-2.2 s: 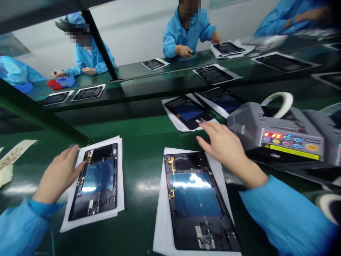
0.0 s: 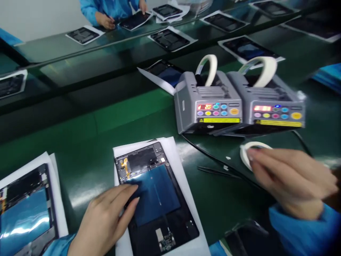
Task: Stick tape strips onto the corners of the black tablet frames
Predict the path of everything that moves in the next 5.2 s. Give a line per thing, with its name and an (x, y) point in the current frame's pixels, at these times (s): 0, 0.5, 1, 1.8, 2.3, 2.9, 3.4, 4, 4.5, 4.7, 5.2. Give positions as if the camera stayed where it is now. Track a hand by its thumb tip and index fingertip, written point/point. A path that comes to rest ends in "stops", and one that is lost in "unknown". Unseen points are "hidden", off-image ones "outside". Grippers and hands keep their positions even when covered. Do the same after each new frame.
small white tape strip: (244, 148) (118, 162) (119, 163) (123, 161) (126, 159) stops
small white tape strip: hidden hidden hidden (210, 128) (210, 126) (161, 161) (162, 158) (162, 159) (162, 166) (164, 168) (160, 151)
left hand: (136, 199)/(137, 188) (129, 183)/(127, 169) (127, 184)/(127, 169) (127, 178)/(126, 163) (130, 177)/(127, 163) (157, 167)/(152, 165) (158, 159)/(159, 161) stops
right hand: (247, 154)/(239, 153) (125, 160)/(125, 159) (126, 163)/(126, 162) (192, 158)/(188, 154) (211, 136)/(212, 129) (166, 164)/(164, 161) (167, 161)/(163, 154) (167, 161)/(162, 155) (167, 167)/(162, 155) (168, 169)/(162, 158) (165, 151)/(162, 149)

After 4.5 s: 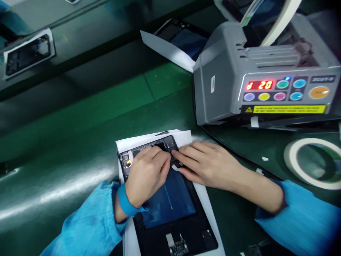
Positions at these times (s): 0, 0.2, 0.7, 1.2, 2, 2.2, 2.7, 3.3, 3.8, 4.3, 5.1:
black tablet frame on white sheet: (167, 199) (167, 199) (167, 199) (167, 199) (165, 199) (166, 202) (121, 203) (54, 198) stops
black tablet frame on white sheet: (184, 41) (184, 41) (184, 41) (184, 41) (184, 41) (184, 41) (184, 41) (156, 65) (92, 134) (184, 213) (174, 204)
small white tape strip: (175, 168) (177, 170) (173, 148) (173, 149) (174, 154) (174, 154) hidden hidden hidden hidden hidden
left hand: (170, 156)/(171, 161) (169, 159)/(171, 163) (170, 158)/(170, 161) (170, 157)/(170, 161) (123, 145)/(122, 138) (121, 151)/(121, 153) (44, 186)/(57, 171) outside (68, 179)/(89, 156) (148, 227)/(150, 210) (124, 196)/(124, 179)
right hand: (180, 167)/(174, 152) (182, 169)/(174, 155) (179, 148)/(174, 145) (180, 150)/(175, 150) (184, 177)/(174, 161) (187, 179)/(177, 162) (182, 183)/(171, 168) (139, 84)/(159, 91) (102, 143)/(106, 147) outside (242, 168)/(251, 156)

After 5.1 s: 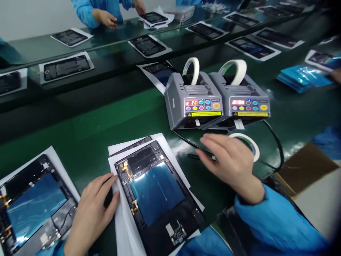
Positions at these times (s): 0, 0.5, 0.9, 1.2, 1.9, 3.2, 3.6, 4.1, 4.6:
small white tape strip: (239, 124) (166, 153) (120, 170) (122, 168) (124, 171) (127, 166) stops
left hand: (117, 193)/(118, 178) (114, 193)/(117, 181) (131, 191)/(127, 175) (130, 191)/(127, 175) (129, 192)/(128, 178) (125, 188)/(127, 173) (136, 173)/(138, 163) (157, 158)/(156, 157) (165, 161)/(160, 162)

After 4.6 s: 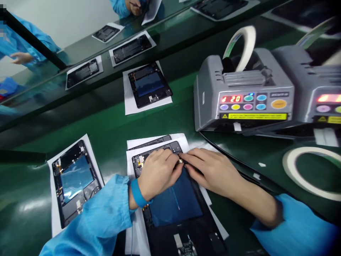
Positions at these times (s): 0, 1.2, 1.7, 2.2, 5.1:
left hand: (182, 163)/(177, 162) (182, 159)/(182, 161) (179, 159)/(178, 162) (178, 159)/(180, 158) (175, 159)/(175, 162)

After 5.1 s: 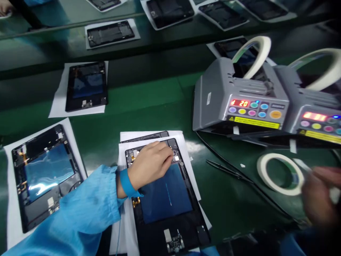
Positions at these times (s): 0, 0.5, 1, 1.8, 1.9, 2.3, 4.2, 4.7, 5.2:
black tablet frame on white sheet: (165, 197) (165, 197) (165, 197) (165, 197) (165, 197) (165, 197) (165, 197) (176, 232) (31, 203)
black tablet frame on white sheet: (86, 86) (86, 86) (86, 86) (86, 86) (86, 86) (86, 86) (171, 173) (170, 181) (170, 189)
left hand: (173, 156)/(171, 160) (174, 153)/(172, 157) (173, 155)/(172, 159) (174, 156)/(170, 161) (174, 156)/(171, 160) (174, 156)/(170, 159) (117, 221)/(113, 222) (139, 198)/(141, 190) outside/(0, 187)

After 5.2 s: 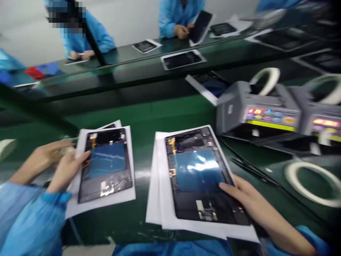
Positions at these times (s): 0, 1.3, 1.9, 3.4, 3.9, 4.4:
black tablet frame on white sheet: (106, 164) (114, 157) stops
left hand: (93, 154)/(98, 147) (178, 158)/(174, 143) (205, 156)/(201, 154) (206, 144)/(206, 147) stops
right hand: (222, 183)/(213, 180) (180, 139)/(179, 137) (216, 151)/(211, 145) (215, 152)/(211, 145) (215, 143)/(212, 139) (214, 142)/(212, 141)

